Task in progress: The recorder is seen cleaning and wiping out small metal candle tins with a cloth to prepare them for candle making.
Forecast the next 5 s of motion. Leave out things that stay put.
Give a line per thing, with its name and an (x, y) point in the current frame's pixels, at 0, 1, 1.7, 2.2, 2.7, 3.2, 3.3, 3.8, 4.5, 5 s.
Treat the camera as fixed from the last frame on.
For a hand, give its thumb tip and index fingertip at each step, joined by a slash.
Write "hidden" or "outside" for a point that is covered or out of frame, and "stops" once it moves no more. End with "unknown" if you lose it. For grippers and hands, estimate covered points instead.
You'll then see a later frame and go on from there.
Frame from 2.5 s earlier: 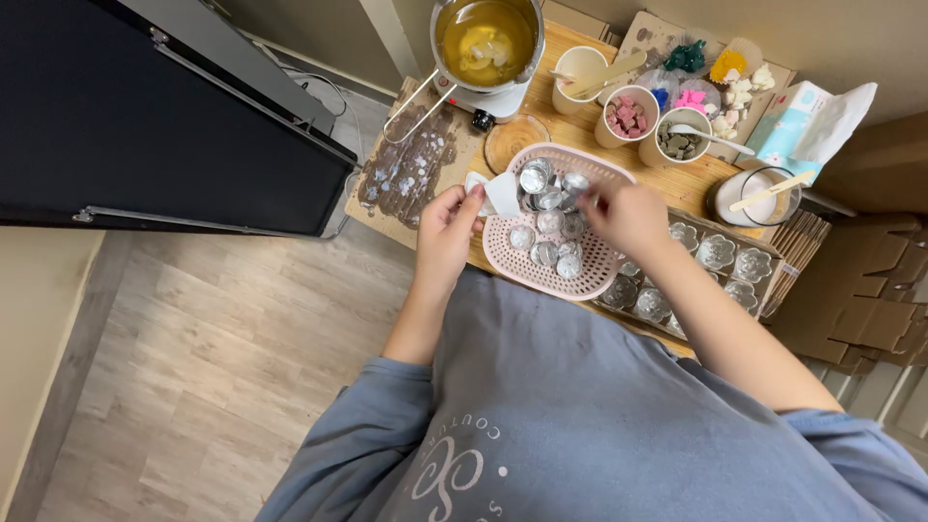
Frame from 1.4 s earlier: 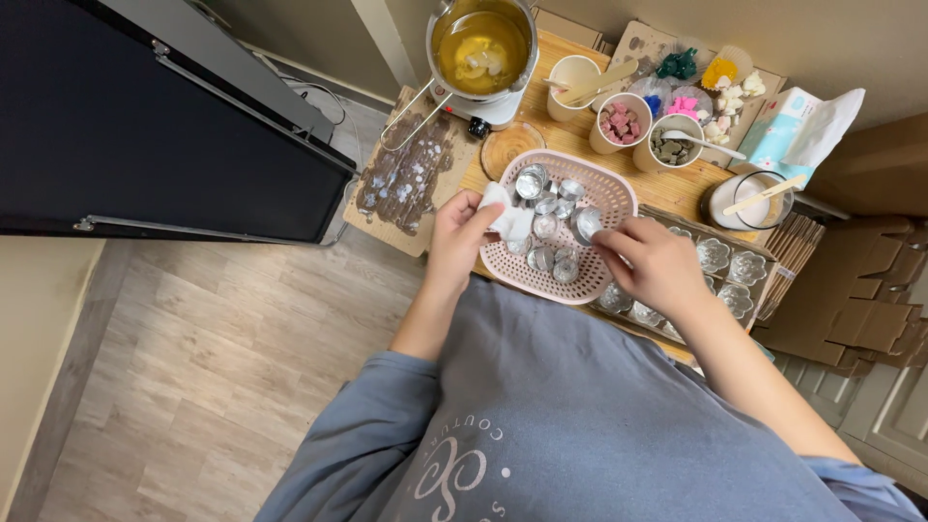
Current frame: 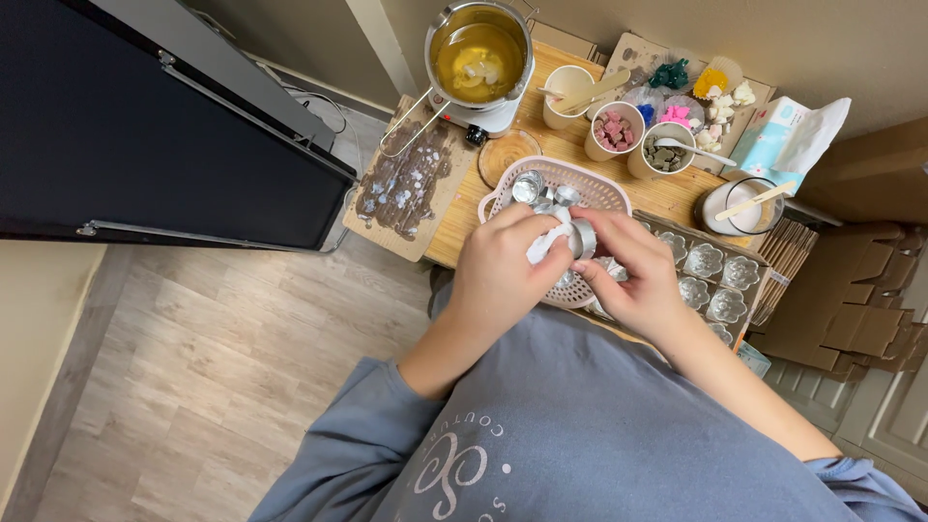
white wiping cloth: (548, 236) (558, 255) (559, 227) (582, 232) (586, 218) (591, 203) (592, 200) (524, 249) (508, 237) (590, 229)
small round metal candle tin: (580, 239) (569, 228) (567, 203) (585, 226) (593, 221) (600, 217) (604, 216) (605, 218) (565, 246) (595, 238)
left hand: (562, 242)/(558, 223) (556, 232)/(567, 235) (563, 215)/(574, 215) (575, 247)/(584, 232) (565, 250)/(564, 241) (573, 224)/(573, 210) (575, 216)/(587, 195) (529, 249)/(523, 240) (516, 238)/(508, 217) (582, 240)/(591, 224)
right hand: (571, 265)/(577, 213) (582, 227)/(570, 203) (580, 205)/(557, 182) (595, 194)/(570, 213) (594, 212)/(570, 228) (618, 191)/(596, 228) (630, 191)/(597, 218) (636, 191)/(584, 210) (576, 229)/(558, 229) (603, 216)/(580, 223)

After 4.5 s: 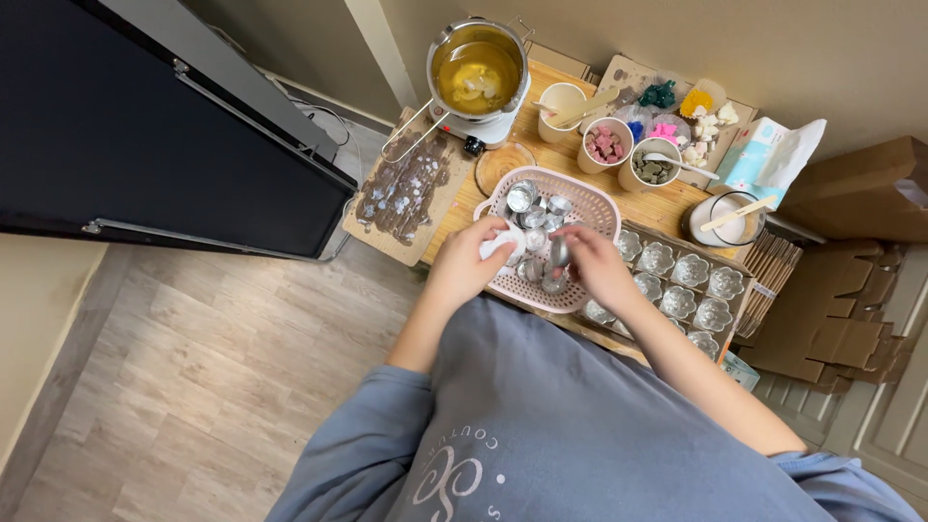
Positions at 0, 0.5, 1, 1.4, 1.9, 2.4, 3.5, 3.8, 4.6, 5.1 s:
white wiping cloth: (503, 244) (582, 235) (590, 208) (578, 193) (557, 208) (567, 195) (563, 189) (577, 195) (574, 186) (573, 198)
small round metal candle tin: (560, 254) (588, 246) (584, 231) (580, 217) (574, 197) (587, 193) (582, 201) hidden hidden hidden
left hand: (511, 245)/(504, 225) (574, 246)/(582, 231) (578, 218)/(582, 207) (583, 200)/(572, 188) (576, 195)/(568, 207) (580, 188)/(594, 186) (565, 195)/(558, 184) (569, 206)/(565, 191) (568, 196)/(558, 182) (564, 208)/(556, 194)
right hand: (570, 237)/(553, 237) (596, 225)/(574, 231) (608, 213)/(582, 198) (607, 202)/(586, 185) (567, 207)/(584, 176) (584, 209)/(595, 174) (572, 203)/(596, 193) (578, 214)/(588, 233) (575, 199)/(589, 218) (573, 212)/(593, 225)

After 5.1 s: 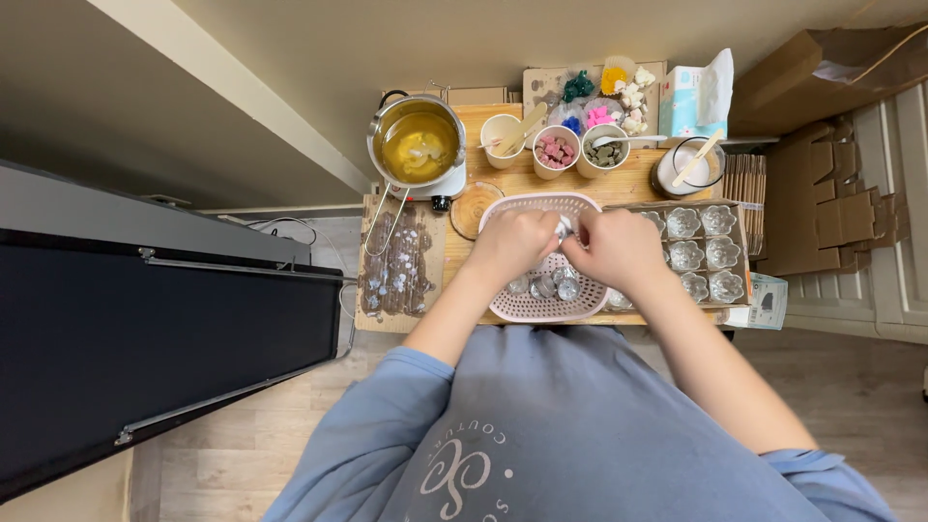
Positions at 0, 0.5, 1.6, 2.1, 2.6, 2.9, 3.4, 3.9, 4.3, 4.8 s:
white wiping cloth: (563, 226) (554, 202) (538, 204) (533, 197) (552, 223) (548, 221) (471, 206) (467, 214) (481, 211) (494, 212)
small round metal candle tin: hidden (566, 215) (565, 213) (584, 211) (598, 227) (595, 230) (560, 232) stops
left hand: (558, 238)/(545, 229) (558, 206)/(545, 199) (552, 206)/(545, 193) (546, 194)/(545, 188) (566, 234)/(571, 204) (557, 227)/(561, 204) (477, 203)/(482, 191) (473, 209)/(480, 200) (486, 206)/(491, 195) (504, 215)/(506, 196)
right hand: (568, 239)/(590, 242) (575, 210)/(580, 222) (581, 219)/(576, 198) (584, 239)/(595, 192) (601, 245)/(607, 214) (618, 239)/(598, 234) (560, 223)/(560, 225) (556, 231)/(550, 219) (518, 285)/(538, 287) (556, 250)/(560, 249)

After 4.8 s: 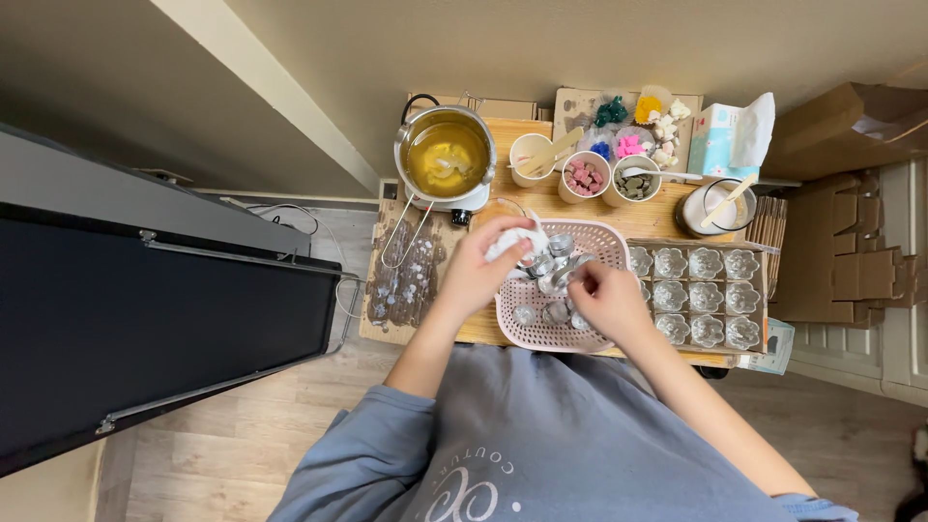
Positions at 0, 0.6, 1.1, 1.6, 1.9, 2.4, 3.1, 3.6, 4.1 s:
white wiping cloth: (518, 242) (549, 260) (550, 253) (592, 268) (592, 267) (575, 265) (592, 276) (577, 257) (588, 256)
small round metal candle tin: (579, 267) (586, 262) (597, 259) (610, 267) (617, 263) (602, 267) (613, 284) (596, 267) hidden
left hand: (528, 246)/(532, 227) (565, 258)/(568, 252) (553, 244)/(562, 236) (595, 280)/(602, 264) (599, 267)/(597, 255) (585, 254)/(584, 251) (606, 268)/(604, 253) (586, 258)/(581, 241) (573, 255)/(575, 252)
right hand: (574, 282)/(578, 281) (597, 272)/(600, 252) (629, 257)/(591, 235) (628, 276)/(594, 238) (631, 275)/(594, 241) (582, 287)/(605, 239) (627, 262)/(617, 229) (601, 264)/(613, 255) (586, 258)/(602, 272)

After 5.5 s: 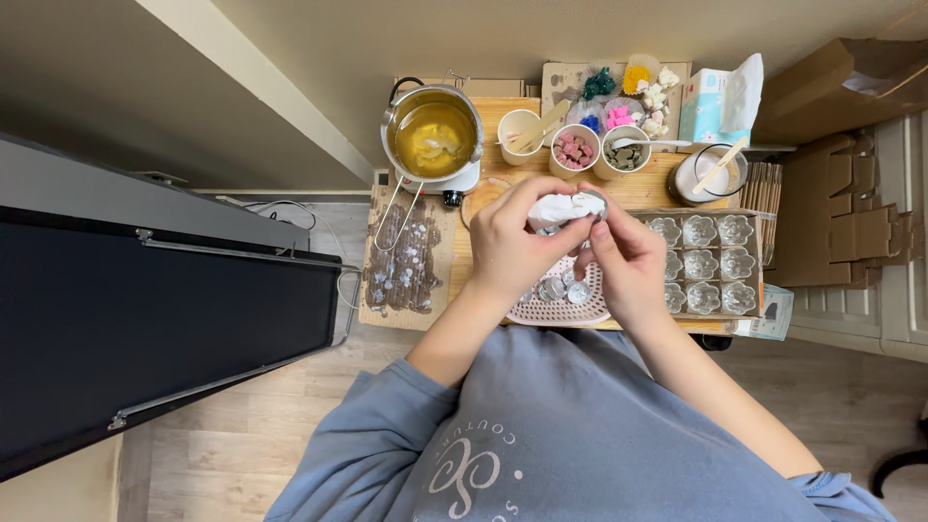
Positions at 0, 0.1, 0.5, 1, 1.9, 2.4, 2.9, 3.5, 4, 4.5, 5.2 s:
white wiping cloth: (563, 210) (565, 216) (561, 213) (568, 221) (561, 226) (579, 258) (582, 269) (598, 302) (575, 304) (610, 285) (628, 296)
small round metal candle tin: (597, 213) (597, 215) (591, 214) (595, 216) (589, 216) (597, 238) (595, 254) (612, 270) (590, 278) (586, 267) (586, 267)
small round metal candle tin: hidden hidden hidden hidden hidden hidden hidden hidden hidden (532, 285) (558, 293)
left hand: (589, 215)/(566, 187) (589, 221)/(572, 190) (582, 212)/(584, 184) (585, 226)/(582, 190) (570, 228)/(588, 187) (597, 276)/(616, 190) (593, 275)/(605, 228) (629, 300)/(622, 252) (606, 303)/(587, 264) (544, 302)/(526, 267) (563, 313)/(556, 276)
right hand: (594, 225)/(583, 192) (591, 230)/(588, 194) (584, 234)/(596, 191) (585, 237)/(609, 237) (604, 211)/(610, 222) (611, 239)/(614, 238) (607, 252)/(603, 244) (637, 253)/(618, 258) (578, 293)/(547, 287) (616, 273)/(598, 273) (630, 301)/(623, 284)

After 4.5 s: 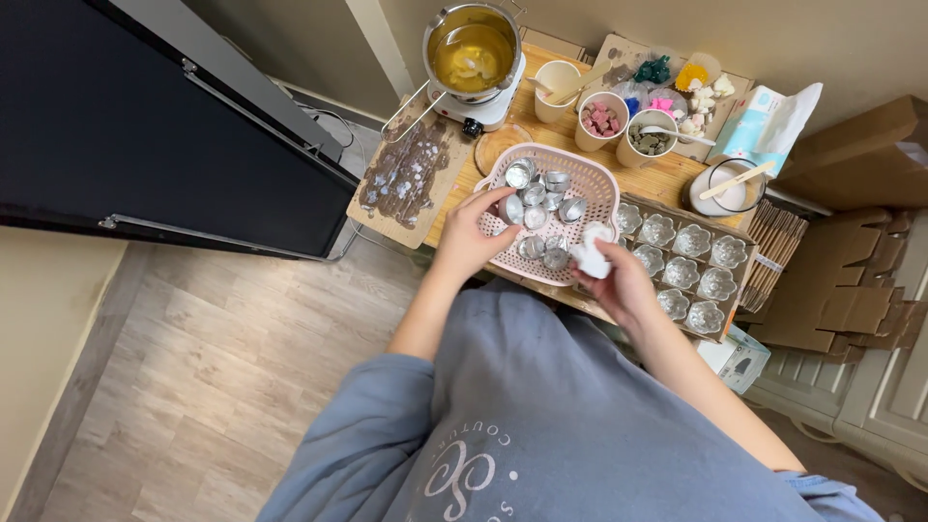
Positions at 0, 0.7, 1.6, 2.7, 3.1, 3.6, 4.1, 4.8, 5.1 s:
white wiping cloth: (592, 252) (597, 245) (549, 240) (576, 221) (584, 230) (539, 227) (529, 247) (586, 223) (595, 217)
small round metal candle tin: (512, 209) (535, 228) (540, 245) (520, 223) (523, 228) (533, 237) (532, 237) (530, 237) (530, 228)
left hand: (517, 228)/(513, 191) (534, 249)/(538, 211) (542, 255)/(558, 224) (540, 239)/(532, 209) (552, 246)/(541, 223) (551, 247)/(556, 219) (541, 257)/(545, 233) (567, 259)/(551, 218) (559, 244)/(547, 218)
right hand: (601, 240)/(585, 238) (597, 250)/(596, 232) (552, 258)/(555, 255) (584, 219)/(579, 220) (574, 231)/(583, 221) (547, 245)/(543, 222) (546, 258)/(528, 241) (591, 219)/(582, 210) (601, 211)/(592, 204)

